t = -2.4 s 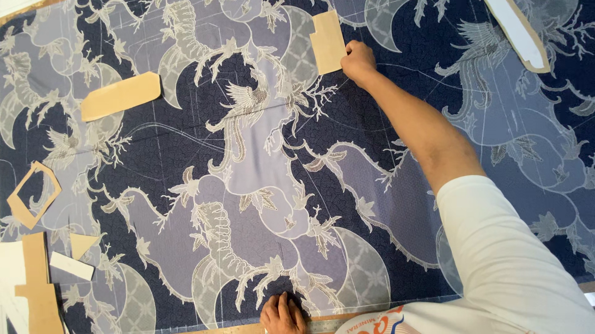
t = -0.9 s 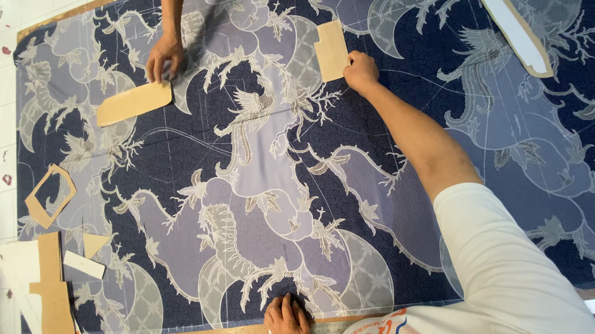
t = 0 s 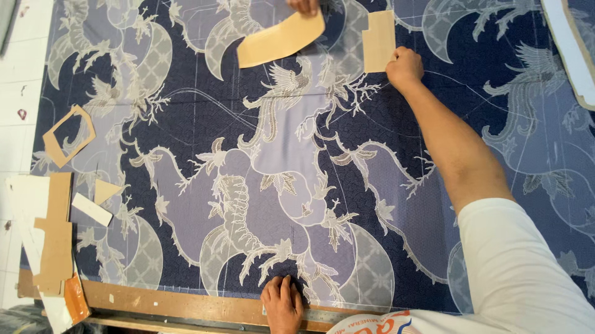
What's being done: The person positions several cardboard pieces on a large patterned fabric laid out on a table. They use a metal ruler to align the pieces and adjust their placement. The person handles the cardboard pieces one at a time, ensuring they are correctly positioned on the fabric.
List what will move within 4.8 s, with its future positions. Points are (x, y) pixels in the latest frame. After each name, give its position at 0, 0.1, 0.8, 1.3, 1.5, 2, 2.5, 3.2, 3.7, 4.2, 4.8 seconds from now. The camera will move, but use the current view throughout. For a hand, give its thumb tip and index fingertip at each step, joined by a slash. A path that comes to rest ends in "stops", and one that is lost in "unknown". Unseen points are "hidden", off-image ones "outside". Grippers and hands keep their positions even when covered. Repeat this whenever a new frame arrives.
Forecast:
notched rectangular cardboard piece: (379, 42) (382, 43) (388, 113) (386, 158) (382, 163) (369, 174) (364, 180) (370, 183) (383, 202) (363, 224) (288, 258)
left hand: (294, 288)/(287, 276) (293, 288)/(287, 276) (291, 277)/(284, 268) (292, 269)/(284, 260) (290, 269)/(284, 259) (296, 270)/(289, 259) (299, 270)/(293, 260) (302, 261)/(296, 250) (299, 258)/(294, 248) (291, 262)/(289, 254) (283, 295)/(288, 290)
right hand: (396, 61)/(394, 57) (397, 60)/(396, 55) (401, 137)/(403, 124) (403, 190)/(401, 176) (404, 195)/(401, 183) (393, 206)/(389, 193) (390, 210)/(386, 197) (397, 217)/(394, 205) (403, 241)/(404, 226) (379, 265)/(380, 250) (312, 289)/(312, 275)

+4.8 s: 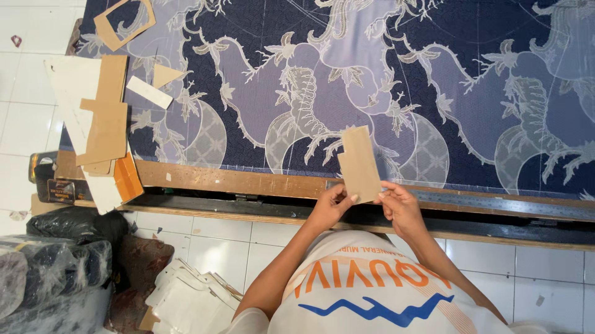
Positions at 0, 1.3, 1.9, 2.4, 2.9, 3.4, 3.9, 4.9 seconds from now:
notched rectangular cardboard piece: (359, 165) (348, 162) (365, 147) (365, 146) (367, 148) (370, 142) (367, 140) (397, 160)
wide cardboard piece with protruding tab: (105, 131) (105, 131) (105, 131) (84, 128) (91, 123) (83, 120) (71, 122) (97, 112)
left hand: (355, 198)/(357, 196) (287, 185)/(287, 183) (154, 170)/(149, 165) (131, 161)/(112, 144) (136, 159)/(123, 131) (126, 160)/(120, 148) (109, 163)/(112, 147) (130, 162)/(128, 143)
right hand: (381, 195)/(378, 184) (352, 197)/(355, 187) (356, 185)/(361, 175) (357, 183)/(360, 174) (358, 184)/(362, 175) (363, 180)/(364, 172) (361, 177)/(363, 170) (382, 195)/(389, 188)

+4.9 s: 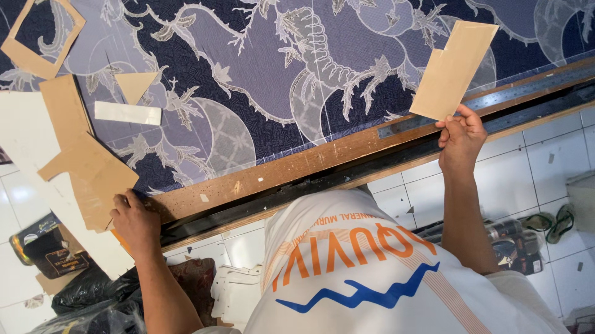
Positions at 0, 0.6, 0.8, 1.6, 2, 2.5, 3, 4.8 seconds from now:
notched rectangular cardboard piece: (453, 71) (357, 84) (347, 90) (343, 91) (335, 91) (333, 85) (326, 89) (329, 90)
left hand: (142, 209)/(127, 189) (141, 206)/(125, 191) (141, 205)/(123, 190) (132, 197)/(120, 186) (128, 206)/(113, 195) (127, 209)/(112, 201) (121, 202)/(109, 188) unknown
right hand: (448, 116)/(451, 105) (376, 117)/(374, 108) (365, 117)/(365, 108) (363, 117)/(362, 104) (358, 114)/(356, 104) (355, 108)/(353, 98) (346, 117)/(345, 105) (348, 118)/(348, 110)

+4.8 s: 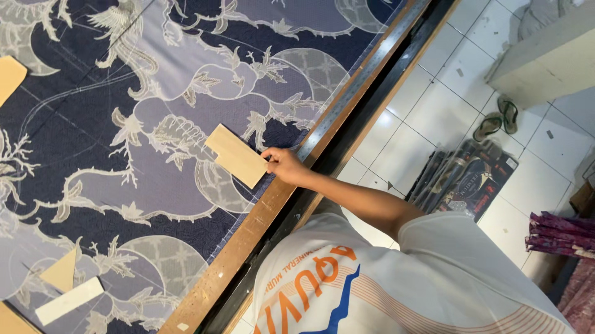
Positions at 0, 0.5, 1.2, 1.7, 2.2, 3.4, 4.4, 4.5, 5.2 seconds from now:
notched rectangular cardboard piece: (237, 157) (236, 158) (238, 146) (291, 122) (264, 137) (262, 169) (317, 161) (324, 160) (304, 161)
right hand: (267, 166)/(263, 160) (264, 168)/(261, 160) (267, 161)/(264, 155) (315, 143)/(315, 136) (294, 152)/(294, 145) (291, 205)/(286, 201) (343, 177)/(339, 177) (348, 178)/(343, 178) (335, 172)/(329, 170)

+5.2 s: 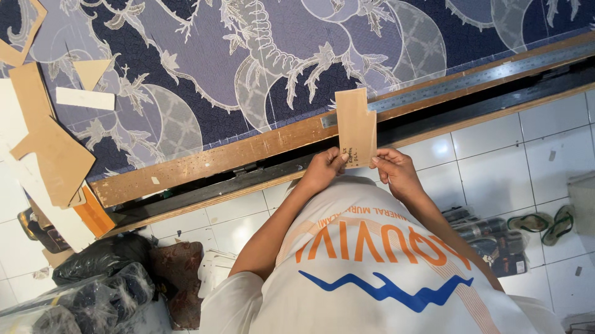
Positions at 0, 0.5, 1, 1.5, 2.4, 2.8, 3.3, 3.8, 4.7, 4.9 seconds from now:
notched rectangular cardboard piece: (356, 129) (336, 104) (325, 103) (316, 117) (328, 89) (370, 54) (361, 58) (353, 71) (349, 81) (349, 80)
left hand: (347, 155)/(343, 165) (314, 145)/(311, 150) (290, 149)/(288, 152) (291, 147)/(289, 147) (327, 116)/(323, 124) (365, 80)/(360, 88) (356, 85)/(350, 92) (347, 97)/(342, 103) (344, 109)/(341, 112) (343, 112)/(341, 110)
right hand: (375, 159)/(372, 154) (354, 139)/(350, 130) (346, 134)/(342, 125) (338, 144)/(335, 136) (370, 130)/(368, 124) (420, 104)/(418, 99) (418, 92)/(415, 88) (396, 100)/(393, 96) (376, 107)/(373, 100) (376, 107)/(372, 100)

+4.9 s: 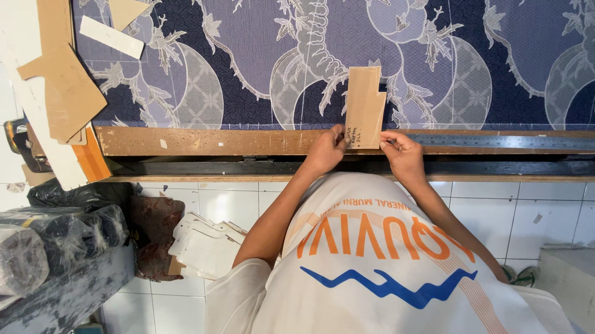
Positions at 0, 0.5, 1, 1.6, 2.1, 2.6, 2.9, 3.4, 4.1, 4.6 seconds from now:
notched rectangular cardboard piece: (365, 109) (361, 103) (293, 62) (323, 87) (326, 85) (334, 85) stops
left hand: (348, 140)/(347, 136) (340, 133)/(340, 126) (287, 101)/(286, 86) (309, 116)/(305, 102) (308, 115)/(306, 99) (316, 115)/(314, 98) (314, 114)/(314, 98) (314, 114)/(315, 100) (316, 119)/(314, 95) (316, 123)/(314, 96)
right hand: (382, 144)/(381, 136) (380, 144)/(377, 136) (381, 144)/(379, 138) (383, 146)/(382, 139) (381, 140)/(381, 133) (361, 125)/(355, 113) (359, 128)/(350, 115) stops

